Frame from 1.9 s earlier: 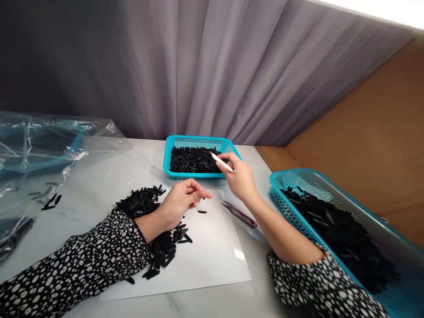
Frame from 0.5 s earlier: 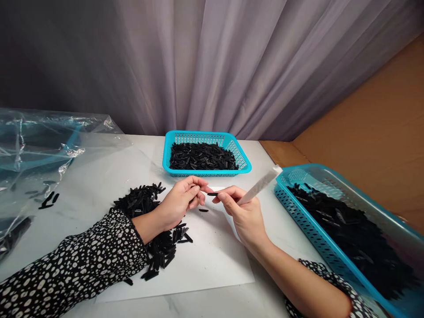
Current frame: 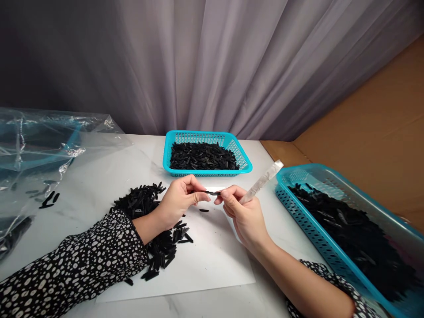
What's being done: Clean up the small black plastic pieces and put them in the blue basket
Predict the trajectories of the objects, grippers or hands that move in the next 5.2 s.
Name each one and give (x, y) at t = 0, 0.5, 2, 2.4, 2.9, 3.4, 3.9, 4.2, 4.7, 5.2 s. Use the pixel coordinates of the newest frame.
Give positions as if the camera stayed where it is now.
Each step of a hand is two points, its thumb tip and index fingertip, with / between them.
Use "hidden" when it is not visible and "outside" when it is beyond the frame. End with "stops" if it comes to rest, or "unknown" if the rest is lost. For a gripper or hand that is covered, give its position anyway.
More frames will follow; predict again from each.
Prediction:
white-handled craft knife: (260, 183) (248, 184) (256, 183) (257, 181) (256, 182) (254, 182) (241, 124) (271, 222) (260, 244) (257, 245)
left hand: (215, 195)/(202, 193) (216, 199)/(201, 196) (209, 184)/(203, 182) (213, 193)/(213, 187) (213, 190)/(207, 200) (216, 191)/(208, 201) (213, 190)/(202, 198) stops
right hand: (221, 189)/(220, 201) (216, 194)/(215, 193) (215, 195)/(211, 193) (218, 192)/(214, 193) (218, 192)/(217, 198) (218, 195)/(218, 202) (226, 135)/(217, 147) (222, 195)/(217, 195) (215, 203)/(214, 206) (216, 203)/(212, 205)

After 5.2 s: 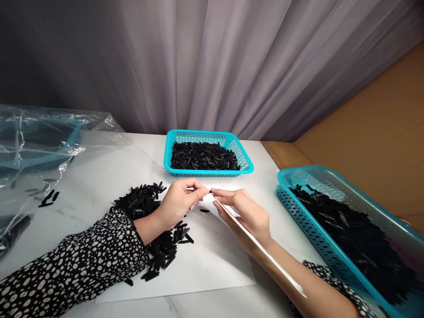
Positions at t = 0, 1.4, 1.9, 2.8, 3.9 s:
white-handled craft knife: (260, 246) (267, 245) (261, 249) (276, 232) (232, 177)
left hand: (214, 187)/(204, 197) (210, 186)/(202, 196) (213, 188)/(204, 197) (213, 188)/(204, 197) (210, 186)/(208, 172)
right hand: (217, 204)/(213, 206) (224, 198)/(213, 190) (217, 202)/(215, 205) (233, 186)/(227, 184) (230, 158)/(230, 150)

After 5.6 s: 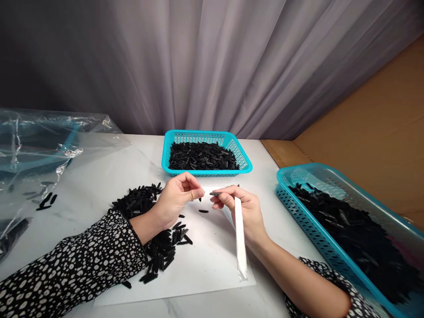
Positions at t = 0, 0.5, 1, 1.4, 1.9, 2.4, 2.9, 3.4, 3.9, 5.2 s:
white-handled craft knife: (240, 234) (220, 231) (224, 231) (230, 231) (227, 231) (291, 219) (225, 229) (244, 235) (263, 235) (247, 233)
small black plastic piece: (203, 211) (203, 211) (206, 205) (208, 200) (207, 187) (209, 188) (211, 190) (215, 191) (218, 195) hidden
handful of black plastic pieces: hidden hidden hidden hidden hidden hidden hidden (176, 229) hidden (189, 208)
left hand: (210, 191)/(197, 189) (210, 189)/(197, 189) (205, 212)/(205, 214) (212, 195)/(206, 202) (210, 191)/(209, 185) (210, 188)/(209, 185) (211, 189)/(211, 188) (188, 244)/(187, 232) (195, 200)/(188, 208) (203, 197)/(201, 201)
right hand: (217, 193)/(214, 194) (208, 199)/(205, 197) (212, 196)/(214, 202) (215, 193)/(216, 202) (215, 194)/(216, 200) (234, 187)/(231, 194) (212, 194)/(211, 190) (220, 191)/(220, 201) (221, 195)/(223, 205) (212, 192)/(207, 195)

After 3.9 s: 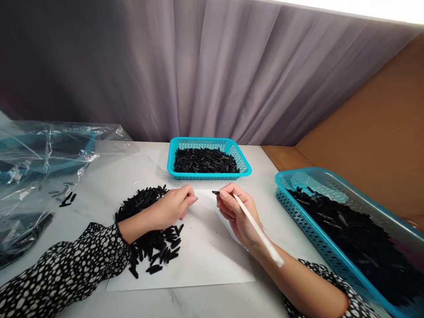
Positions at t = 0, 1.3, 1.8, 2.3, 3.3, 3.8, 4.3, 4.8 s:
white-handled craft knife: (256, 228) (243, 228) (252, 221) (231, 236) (252, 223) (251, 228) (250, 234) (274, 217)
handful of black plastic pieces: hidden (191, 206) (193, 202) (193, 209) (192, 193) (190, 193) stops
left hand: (198, 199)/(191, 205) (204, 196)/(202, 199) (205, 186)/(206, 197) (207, 191)/(209, 184) (207, 193)/(204, 194) (208, 191)/(204, 193) stops
right hand: (219, 192)/(222, 203) (212, 190)/(208, 194) (214, 190)/(219, 204) (203, 198)/(202, 201) (215, 188)/(218, 204) (216, 191)/(213, 199) (215, 194)/(210, 196) (221, 188)/(217, 196)

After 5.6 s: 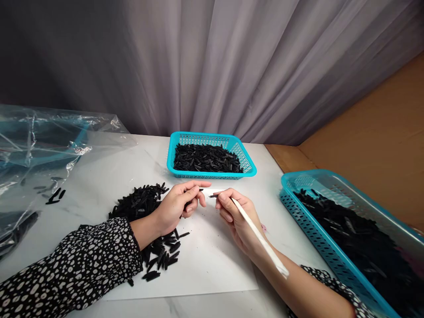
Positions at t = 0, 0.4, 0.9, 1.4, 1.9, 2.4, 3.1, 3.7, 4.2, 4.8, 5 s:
white-handled craft knife: (258, 235) (264, 229) (288, 224) (257, 241) (263, 234) (260, 235) (260, 236) (229, 249) (248, 241) (256, 241) (260, 238)
handful of black plastic pieces: (188, 204) (188, 194) (188, 195) (187, 205) hidden hidden hidden hidden hidden hidden hidden
left hand: (207, 186)/(210, 187) (211, 191)/(200, 195) (211, 192)/(204, 192) (203, 189)/(203, 187) (213, 194)/(208, 196) (211, 195)/(210, 190) (209, 202)/(211, 194) (210, 193)/(210, 183) (208, 190)/(202, 196) stops
right hand: (219, 193)/(219, 203) (221, 191)/(222, 206) (229, 190)/(223, 200) (216, 195)/(212, 199) (221, 191)/(222, 209) (216, 195)/(210, 195) (218, 192)/(219, 205) (206, 204)/(204, 201) (215, 195)/(214, 202) (217, 193)/(215, 199) (219, 192)/(216, 198)

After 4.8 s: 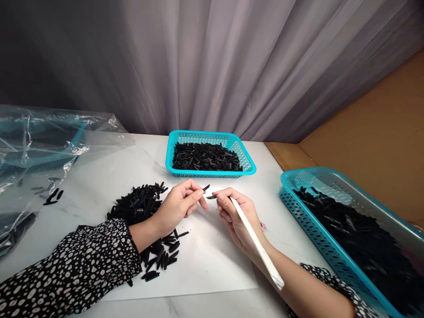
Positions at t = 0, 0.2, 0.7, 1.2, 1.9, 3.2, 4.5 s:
white-handled craft knife: (255, 240) (260, 237) (263, 233) (249, 244) (276, 227) (266, 238) (273, 237)
left hand: (208, 190)/(201, 196) (208, 191)/(201, 197) (211, 196)/(202, 201) (210, 198)/(204, 207) (206, 191)/(209, 189) (208, 186)/(204, 193) (209, 194)/(199, 197)
right hand: (216, 192)/(214, 198) (218, 191)/(215, 197) (218, 190)/(212, 191) (212, 196)/(209, 198) (221, 187)/(221, 201) stops

